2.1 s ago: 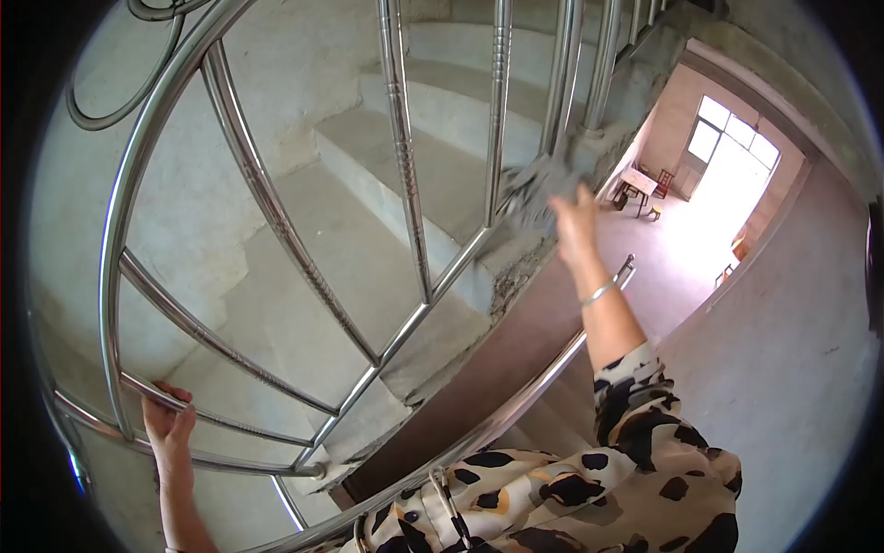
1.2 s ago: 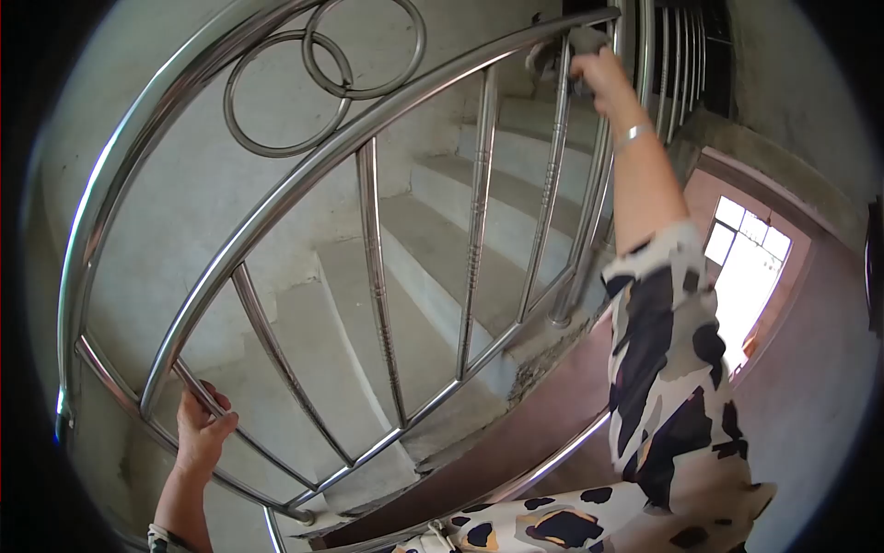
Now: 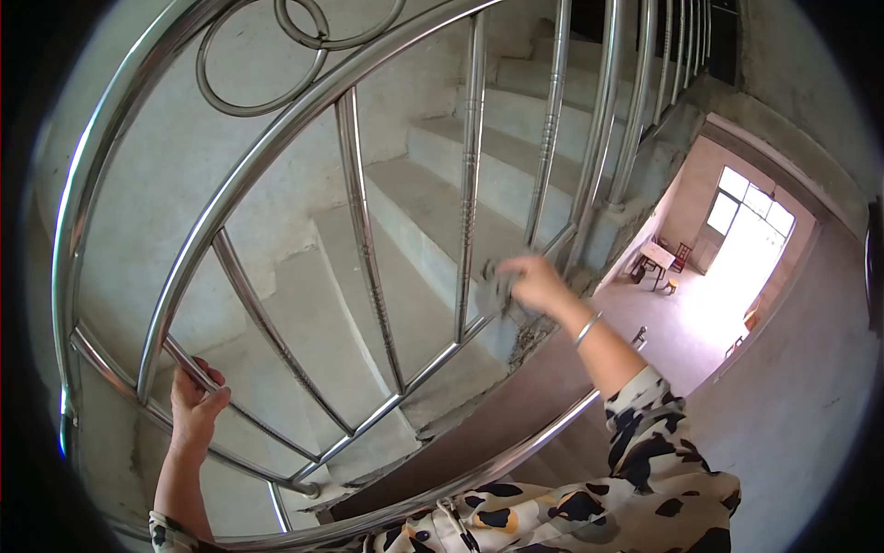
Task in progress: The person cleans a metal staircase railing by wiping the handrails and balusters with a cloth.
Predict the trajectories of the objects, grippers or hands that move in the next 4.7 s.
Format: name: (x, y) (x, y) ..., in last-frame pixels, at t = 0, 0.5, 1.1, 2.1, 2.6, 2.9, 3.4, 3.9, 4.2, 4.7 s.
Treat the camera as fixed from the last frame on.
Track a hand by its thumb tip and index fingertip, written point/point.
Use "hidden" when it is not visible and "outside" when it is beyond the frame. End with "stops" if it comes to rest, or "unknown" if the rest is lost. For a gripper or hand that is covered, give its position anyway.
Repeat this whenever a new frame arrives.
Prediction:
grey cleaning cloth: (499, 290) (447, 144) (480, 124) (384, 394) (316, 245) (389, 405) (253, 305) (347, 432) (235, 277) (216, 376)
left hand: (223, 395)/(206, 365) (223, 394)/(207, 366) (222, 392)/(205, 365) (225, 392)/(206, 368) (224, 391)/(208, 365) (224, 391)/(208, 364) (220, 393)/(204, 361) (206, 396)/(198, 375) (71, 381)/(62, 362) (77, 392)/(67, 383)
right hand: (520, 279)/(506, 257) (475, 181)/(470, 152) (493, 141)/(499, 91) (408, 398)/(391, 388) (355, 251)/(331, 221) (409, 408)/(391, 393) (291, 317)/(261, 269) (352, 422)/(342, 404) (251, 298)/(240, 238) (232, 403)/(227, 369)

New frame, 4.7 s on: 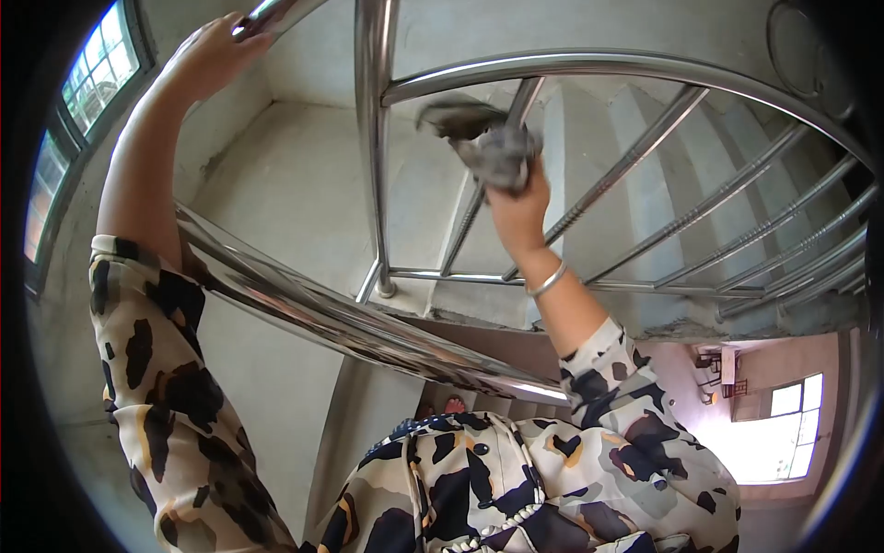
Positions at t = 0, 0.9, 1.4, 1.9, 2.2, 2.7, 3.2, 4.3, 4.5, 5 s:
grey cleaning cloth: (490, 145) (442, 211) (395, 224) (390, 283) (394, 290) (441, 322) (354, 350) (409, 84) (364, 90) (701, 74)
left hand: (266, 40)/(246, 29) (257, 49)/(239, 20) (274, 58)/(250, 28) (283, 57)/(255, 27) (286, 57)/(269, 17) (256, 52)/(238, 23) (297, 62)/(272, 25) (242, 72)/(230, 35) (238, 73)/(232, 36) (236, 76)/(230, 35)
right hand: (483, 180)/(512, 149) (452, 242)/(457, 199) (400, 243)/(404, 217) (402, 292)/(403, 286) (409, 298)/(405, 292) (462, 319)/(446, 312) (378, 355)/(361, 348) (458, 100)/(465, 80) (391, 97)/(406, 94) (738, 104)/(731, 66)

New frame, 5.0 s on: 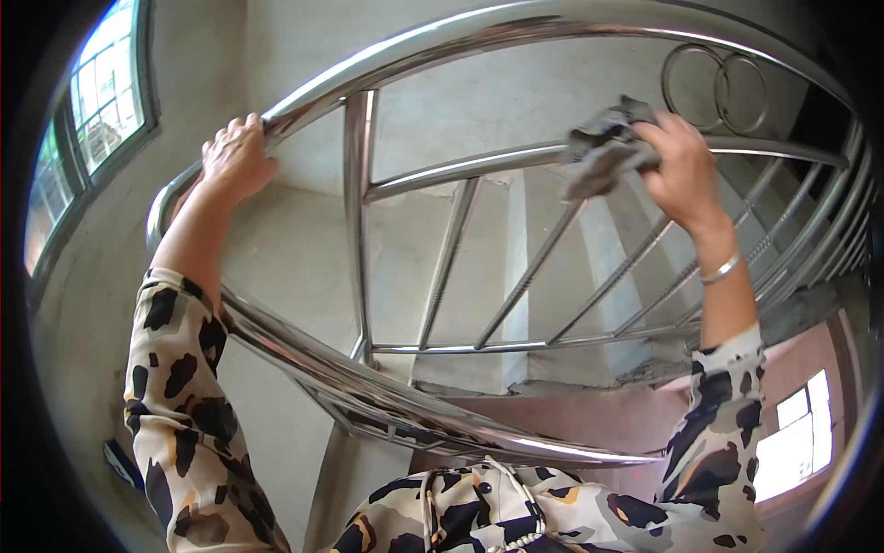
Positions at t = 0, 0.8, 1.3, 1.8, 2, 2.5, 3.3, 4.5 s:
grey cleaning cloth: (608, 147) (500, 168) (398, 199) (361, 37) outside (451, 20) outside (157, 201)
left hand: (258, 163)/(253, 125) (263, 155)/(260, 116) (262, 146)/(256, 121) (256, 138)/(256, 117) (253, 156)/(248, 133) (246, 117)/(239, 115) (260, 70)/(251, 64) (180, 162)/(175, 170)
right hand: (640, 161)/(631, 133) (544, 169)/(539, 164) (439, 187)/(435, 183) (434, 21)/(415, 25) outside outside outside (551, 155)/(579, 153)

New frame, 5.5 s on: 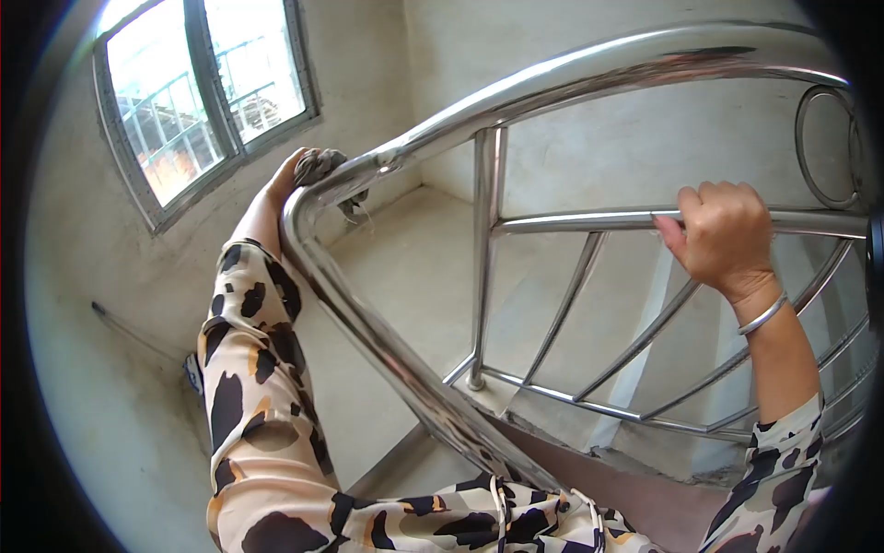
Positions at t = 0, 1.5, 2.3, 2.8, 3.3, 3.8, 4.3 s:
grey cleaning cloth: (326, 174) (280, 197) (318, 220) (307, 230) (444, 200) (442, 156) (303, 93)
left hand: (311, 142)/(331, 155) (279, 222)/(282, 158) (310, 228)/(316, 199) (311, 252)/(336, 234) (410, 176)/(417, 174) (419, 141)/(432, 126) (331, 126)/(326, 90)

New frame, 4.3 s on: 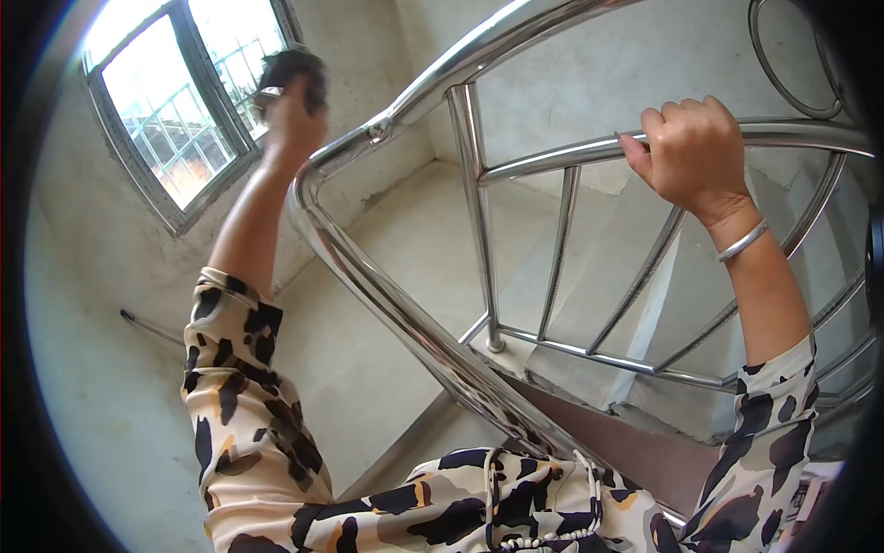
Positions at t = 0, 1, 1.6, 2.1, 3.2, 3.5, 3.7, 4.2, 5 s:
grey cleaning cloth: (293, 83) (357, 139) (322, 176) (323, 147) (296, 238) (367, 315) (387, 341) (417, 359) (398, 338)
left hand: (321, 107)/(313, 77) (348, 172)/(352, 161) (314, 214)/(316, 205) (338, 206)/(334, 198) (298, 241)/(303, 229) (371, 323)/(376, 300) (382, 345)/(389, 325) (417, 359)/(423, 343) (420, 363)/(410, 337)

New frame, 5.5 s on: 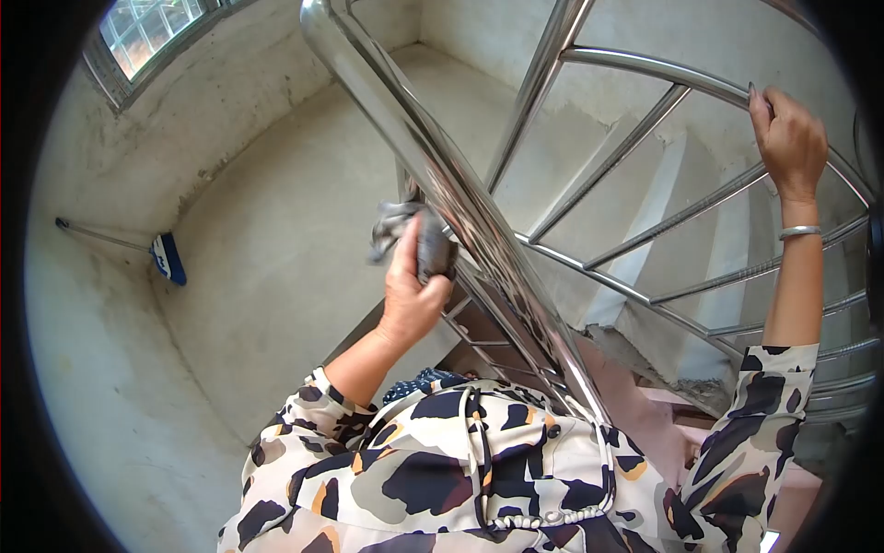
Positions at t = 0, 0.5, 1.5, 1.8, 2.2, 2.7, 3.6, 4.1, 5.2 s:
grey cleaning cloth: (417, 239) (474, 296) (398, 232) (401, 260) (427, 253) (423, 275) (289, 58) outside outside
left hand: (435, 271)/(425, 218) (475, 318)/(488, 304) (409, 254)/(394, 215) (414, 271)/(409, 251) (416, 246)/(432, 235) (415, 271)/(421, 262) (280, 21)/(291, 13) outside outside
right hand: (754, 88)/(771, 107) (751, 91)/(768, 106) (514, 332)/(538, 287) stops

